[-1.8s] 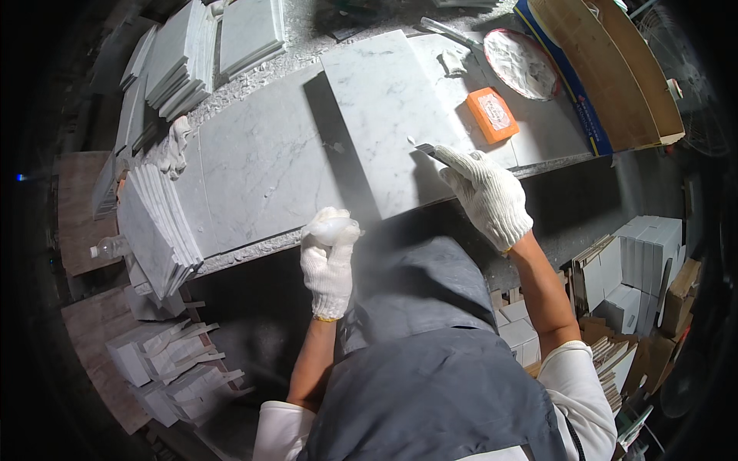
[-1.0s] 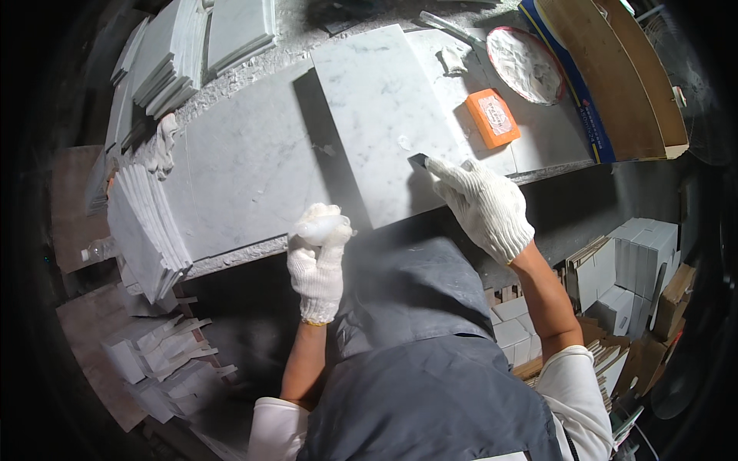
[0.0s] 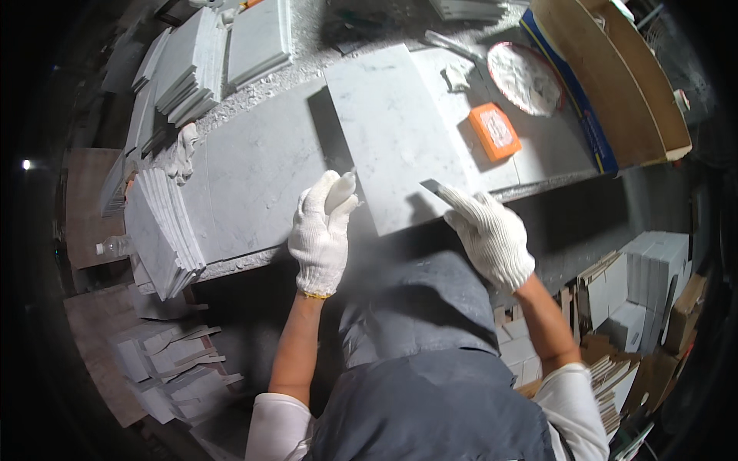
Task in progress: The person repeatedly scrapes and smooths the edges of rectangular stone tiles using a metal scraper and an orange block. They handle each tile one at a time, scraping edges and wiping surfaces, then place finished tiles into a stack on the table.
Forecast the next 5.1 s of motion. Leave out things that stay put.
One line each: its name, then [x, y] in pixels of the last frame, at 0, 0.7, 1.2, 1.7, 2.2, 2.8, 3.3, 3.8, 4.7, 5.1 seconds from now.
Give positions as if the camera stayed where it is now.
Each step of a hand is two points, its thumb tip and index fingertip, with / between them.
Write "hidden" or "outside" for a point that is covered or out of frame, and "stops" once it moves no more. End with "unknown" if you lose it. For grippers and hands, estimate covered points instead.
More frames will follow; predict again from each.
flat metal scraper: [437, 189] [457, 213] [460, 209] [461, 210] [460, 210] [459, 211] [459, 211] [475, 211] [438, 252] [448, 254]
small translucent squeeze bottle: [340, 191] [371, 161] [378, 160] [380, 159] [379, 159] [379, 159] [379, 159] [279, 150] [261, 161] [261, 161]
left hand: [346, 198]/[328, 172] [349, 171]/[355, 144] [351, 165]/[362, 143] [352, 165]/[361, 143] [352, 167]/[360, 143] [352, 167]/[359, 146] [350, 169]/[359, 145] [290, 155]/[270, 146] [397, 191]/[369, 151] [414, 151]/[394, 112]
right hand: [454, 219]/[443, 187] [461, 242]/[464, 215] [463, 242]/[469, 215] [465, 240]/[470, 212] [466, 239]/[470, 212] [463, 242]/[468, 215] [465, 239]/[468, 212] [477, 237]/[478, 213] [458, 273]/[448, 244] [464, 274]/[458, 243]

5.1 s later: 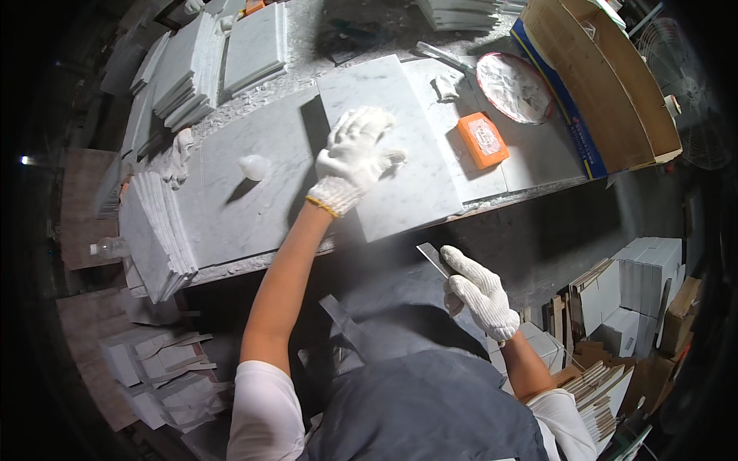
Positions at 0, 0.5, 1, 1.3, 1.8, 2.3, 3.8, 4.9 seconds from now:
flat metal scraper: [436, 260] [453, 248] [485, 236] [497, 231] [486, 194] [410, 153] [391, 172] [382, 161]
left hand: [403, 159]/[385, 121] [396, 154]/[375, 108] [385, 188]/[382, 145] [421, 233]/[414, 177] [427, 239]/[420, 185] [397, 240]/[378, 207] stops
right hand: [452, 279]/[446, 250] [457, 277]/[457, 238] [480, 255]/[473, 243] [488, 244]/[478, 240] [489, 222]/[480, 206] [430, 173]/[423, 148] [421, 180]/[403, 166] [421, 159]/[396, 143]

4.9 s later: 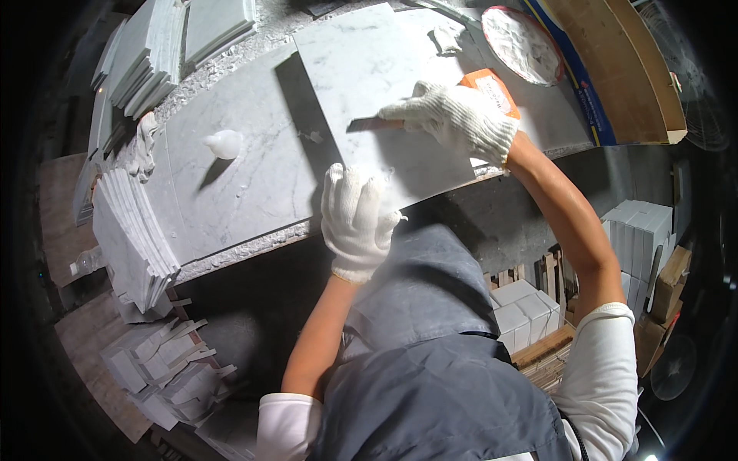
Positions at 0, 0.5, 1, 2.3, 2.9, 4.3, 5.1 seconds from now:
flat metal scraper: [376, 123] [376, 114] [381, 132] [380, 110] [390, 108] [543, 206] [506, 187]
left hand: [396, 213]/[375, 179] [396, 214]/[375, 180] [399, 214]/[371, 178] [398, 211]/[374, 176] [394, 211]/[373, 178] [430, 258]/[439, 212] [451, 308]/[449, 261]
right hand: [421, 120]/[392, 102] [426, 118]/[394, 98] [430, 125]/[396, 105] [433, 106]/[397, 101] [434, 116]/[404, 104] [526, 226]/[512, 224] [517, 219]/[507, 193]

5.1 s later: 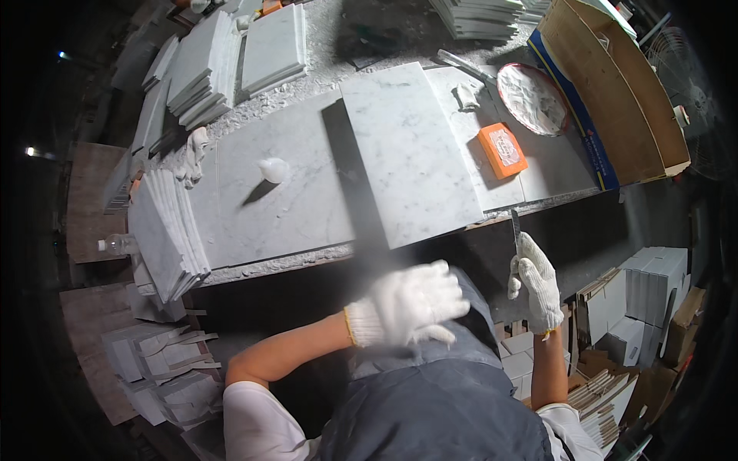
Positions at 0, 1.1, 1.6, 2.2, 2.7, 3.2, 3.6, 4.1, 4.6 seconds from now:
flat metal scraper: [515, 230] [553, 133] [530, 117] stops
small folded whitish sanding pad: [466, 97] [466, 97] [466, 97] [466, 97] [468, 96] [436, 168] [421, 187] [423, 173] [412, 162]
left hand: [455, 331]/[457, 292] [421, 304]/[423, 274] [414, 280]/[411, 261] [350, 207]/[345, 193] [366, 210]/[363, 193] [372, 212]/[368, 196] [375, 219]/[372, 202] [365, 225]/[360, 210] [364, 226]/[359, 211]
right hand: [521, 256]/[515, 236] [566, 138]/[568, 123] [530, 123]/[529, 95] [421, 245]/[413, 214] [471, 107]/[468, 100] [435, 184]/[435, 178] [424, 186]/[428, 186] [429, 202]/[428, 186] [424, 178]/[421, 166]

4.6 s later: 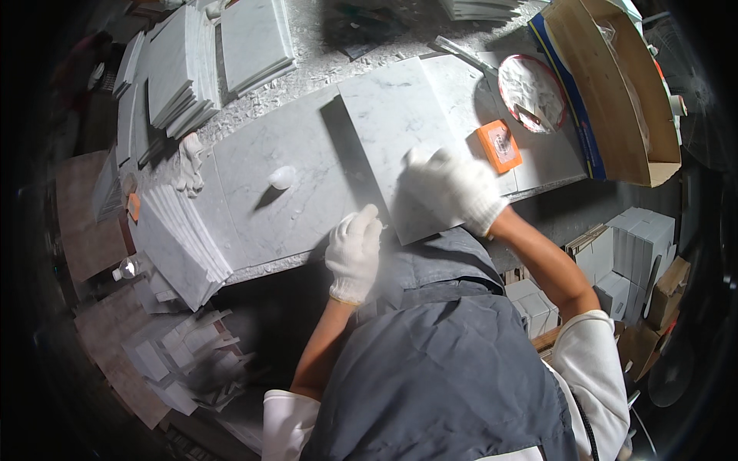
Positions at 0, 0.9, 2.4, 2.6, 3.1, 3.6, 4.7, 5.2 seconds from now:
rectangular white marble tile: [406, 145] [406, 145] [399, 152] [400, 157] [413, 149] [347, 37] [324, 17] [326, 14]
small folded whitish sanding pad: [415, 159] [459, 83] stops
left hand: [375, 224]/[370, 210] [387, 219]/[382, 209] [391, 214]/[379, 212] [384, 207]/[380, 207] [381, 192]/[385, 201] [289, 177]/[285, 161] [275, 181]/[283, 176] [279, 190]/[281, 178]
right hand: [428, 177]/[424, 163] [465, 116]/[467, 90] [456, 228]/[463, 211] [457, 231]/[458, 223] [446, 204]/[446, 189] [375, 40]/[374, 53] [347, 10]/[350, 21] [344, 4]/[357, 18]

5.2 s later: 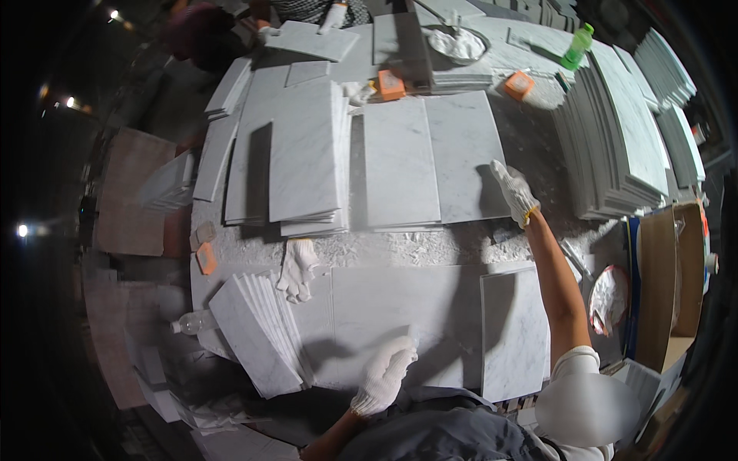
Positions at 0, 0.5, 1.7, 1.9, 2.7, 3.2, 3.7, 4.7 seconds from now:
rectangular white marble tile: [466, 156] [447, 145] [278, 178] [253, 186] [248, 174] [246, 180] stops
small translucent squeeze bottle: [413, 334] [413, 334] [413, 334] [413, 334] [413, 334] [413, 334] [402, 333] [386, 331]
left hand: [410, 356]/[411, 342] [425, 358]/[425, 346] [420, 360]/[424, 348] [420, 362]/[424, 351] [436, 367]/[444, 357] [425, 362]/[428, 350] [417, 362]/[420, 349] [397, 345]/[386, 323]
right hand: [492, 162]/[492, 171] [479, 155]/[470, 160] [296, 186]/[297, 180] [273, 192]/[269, 182] [251, 181]/[273, 181] [373, 249]/[356, 223] [427, 349]/[424, 324] [427, 358]/[426, 344]

